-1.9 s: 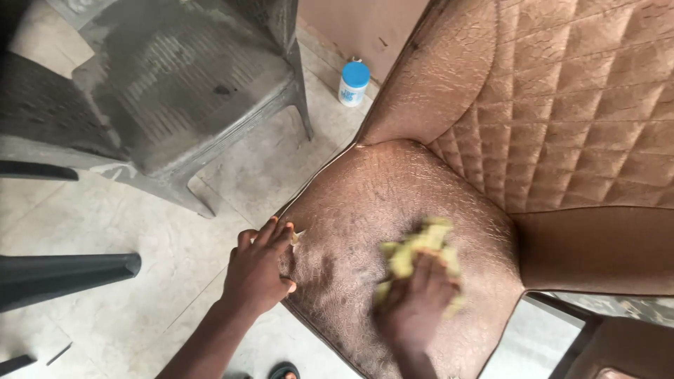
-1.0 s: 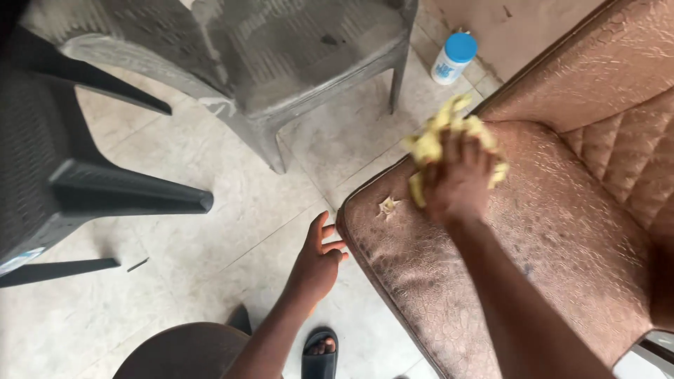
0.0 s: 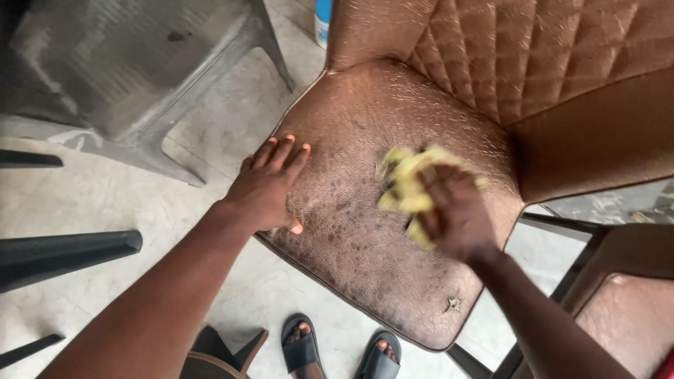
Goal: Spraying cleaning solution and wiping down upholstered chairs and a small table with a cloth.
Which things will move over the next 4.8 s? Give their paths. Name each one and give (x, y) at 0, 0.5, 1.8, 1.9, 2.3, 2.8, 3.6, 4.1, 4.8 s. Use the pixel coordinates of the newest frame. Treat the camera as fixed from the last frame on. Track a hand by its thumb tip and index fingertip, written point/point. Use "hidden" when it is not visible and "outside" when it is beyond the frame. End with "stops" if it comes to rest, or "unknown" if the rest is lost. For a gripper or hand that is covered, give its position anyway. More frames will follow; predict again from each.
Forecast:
yellow cleaning cloth: (423, 187) (451, 169) (422, 122) (441, 138) (466, 191) (330, 237) (337, 207) (323, 134) (449, 155)
left hand: (296, 235)/(305, 144) (294, 235)/(302, 145) (288, 239)/(301, 149) (291, 238)/(300, 149) (294, 237)/(301, 149) (285, 225)/(303, 149) (288, 238)/(299, 150) (285, 240)/(297, 171) (284, 241)/(297, 154)
right hand: (418, 207)/(425, 163) (421, 192)/(444, 165) (416, 135)/(430, 104) (431, 144)/(450, 112) (453, 194)/(494, 176) (316, 274)/(321, 228) (344, 225)/(340, 183) (313, 158)/(323, 114) (435, 162)/(464, 130)

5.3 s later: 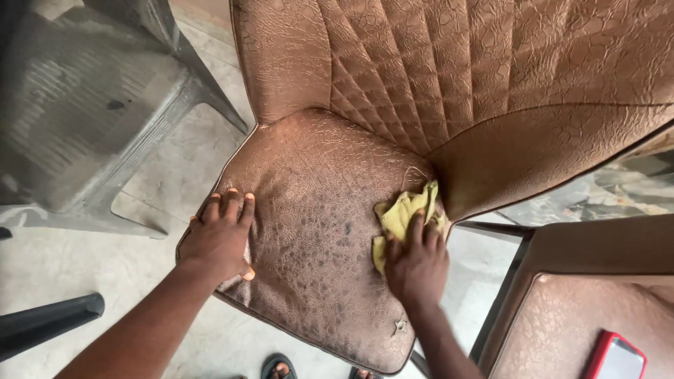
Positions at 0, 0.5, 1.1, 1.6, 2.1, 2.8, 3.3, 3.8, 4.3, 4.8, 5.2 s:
yellow cleaning cloth: (409, 221) (394, 252) (336, 304) (362, 337) (356, 207) (287, 193) (396, 175) (313, 130) (331, 145) (417, 205) (328, 268)
left hand: (249, 279)/(249, 195) (253, 279)/(254, 195) (250, 277)/(252, 192) (253, 278)/(255, 194) (253, 280)/(254, 195) (250, 281)/(250, 211) (249, 282)/(249, 197) (254, 289)/(253, 202) (253, 287)/(257, 201) stops
right hand: (388, 238)/(421, 214) (397, 280)/(404, 242) (311, 334)/(334, 299) (369, 361)/(363, 329) (363, 240)/(362, 228) (281, 223)/(281, 172) (389, 206)/(397, 170) (297, 146)/(306, 120) (323, 167)/(330, 129) (408, 225)/(432, 195) (336, 293)/(324, 252)

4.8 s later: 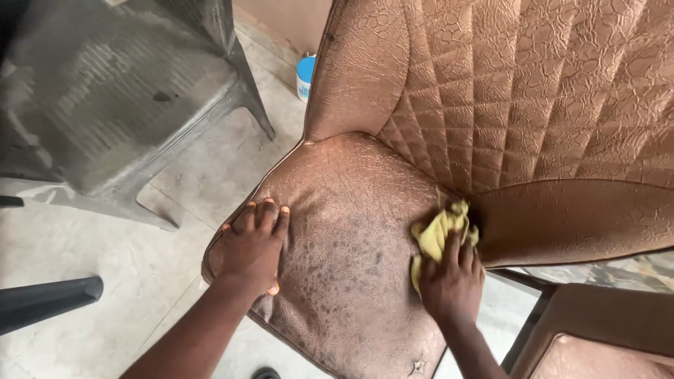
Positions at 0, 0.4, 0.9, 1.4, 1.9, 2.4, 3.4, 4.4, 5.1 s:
yellow cleaning cloth: (443, 237) (346, 286) (302, 215) (300, 158) (298, 350) (277, 268) (431, 239) (448, 301) (389, 186)
left hand: (270, 294)/(286, 208) (278, 288)/(288, 210) (277, 290)/(235, 219) (216, 239)/(223, 227) (222, 253)/(228, 241) (226, 248)/(210, 228) (287, 311)/(288, 218) (292, 310)/(292, 219) (292, 316)/(292, 225)
right hand: (432, 256)/(460, 230) (351, 313)/(345, 269) (311, 212)/(310, 186) (301, 183)/(301, 142) (309, 377)/(286, 351) (293, 295)/(278, 258) (405, 268)/(417, 235) (431, 330)/(453, 299) (360, 211)/(380, 184)

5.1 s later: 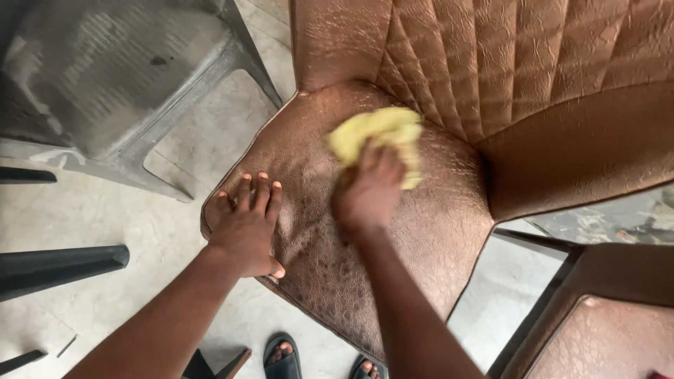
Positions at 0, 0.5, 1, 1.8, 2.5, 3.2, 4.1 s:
yellow cleaning cloth: (379, 139) (428, 226) (508, 236) (391, 345) (377, 338) (390, 344) (328, 342)
left hand: (278, 275)/(275, 182) (275, 271)/(272, 179) (290, 275)/(288, 183) (341, 339)/(343, 319) (340, 311)/(338, 282) (361, 335)/(369, 308) (334, 332)/(331, 311)
right hand: (349, 167)/(371, 138) (410, 258)/(432, 228) (502, 232)/(510, 215) (375, 356)/(410, 339) (381, 338)/(390, 315) (389, 349)/(399, 319) outside/(348, 369)

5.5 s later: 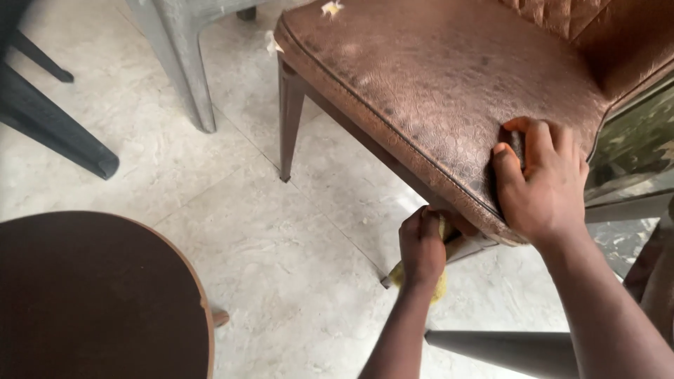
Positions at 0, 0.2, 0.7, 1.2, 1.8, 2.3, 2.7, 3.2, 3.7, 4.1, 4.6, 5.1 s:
yellow cleaning cloth: (430, 268) (417, 280) (432, 281) (417, 290) (412, 293) (484, 251) (553, 170) (500, 226) (466, 240) (405, 274) (397, 278) (454, 252)
left hand: (430, 213)/(443, 221) (401, 247)/(411, 248) (411, 243)/(419, 238) (417, 231)/(424, 233) (401, 249)/(391, 243) (433, 195)/(441, 217) (436, 195)/(431, 194) (436, 191)/(436, 198) (444, 201)/(441, 213) (453, 209)/(436, 193) (457, 206)/(440, 187) (455, 208)/(439, 195)
right hand: (500, 150)/(512, 127) (495, 148)/(507, 123) (502, 149)/(513, 125) (507, 260)/(509, 260) (447, 288)/(423, 264) (483, 257)/(499, 234) (540, 178)/(546, 158) (493, 236)/(500, 216) (486, 232)/(473, 219) (416, 242)/(403, 244) (408, 276)/(402, 263) (432, 257)/(454, 254)

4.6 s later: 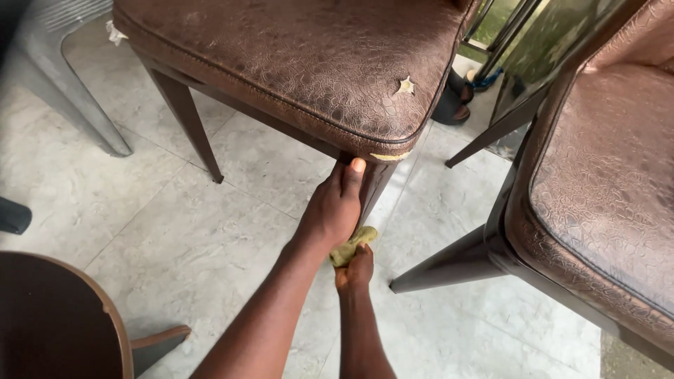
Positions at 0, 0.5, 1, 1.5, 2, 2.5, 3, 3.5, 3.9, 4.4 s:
yellow cleaning cloth: (353, 246) (384, 206) (381, 200) (330, 250) (370, 212) (372, 210) (358, 223) (360, 241) (354, 203) (350, 244)
left hand: (359, 160)/(350, 147) (358, 162)/(352, 155) (351, 181)/(357, 187) (334, 242)/(339, 215) (340, 181)/(356, 174) (349, 179)/(373, 182) (361, 179)/(382, 188) (350, 225)/(364, 224) (362, 186)/(380, 199) (335, 229)/(347, 230)
right hand: (362, 242)/(355, 231) (365, 216)/(387, 208) (384, 201)/(397, 194) (347, 247)/(350, 207) (397, 64)/(406, 59) (388, 76)/(400, 57) (388, 78)/(399, 60) (386, 82)/(398, 64) (386, 78)/(398, 63) (372, 76)/(383, 59)

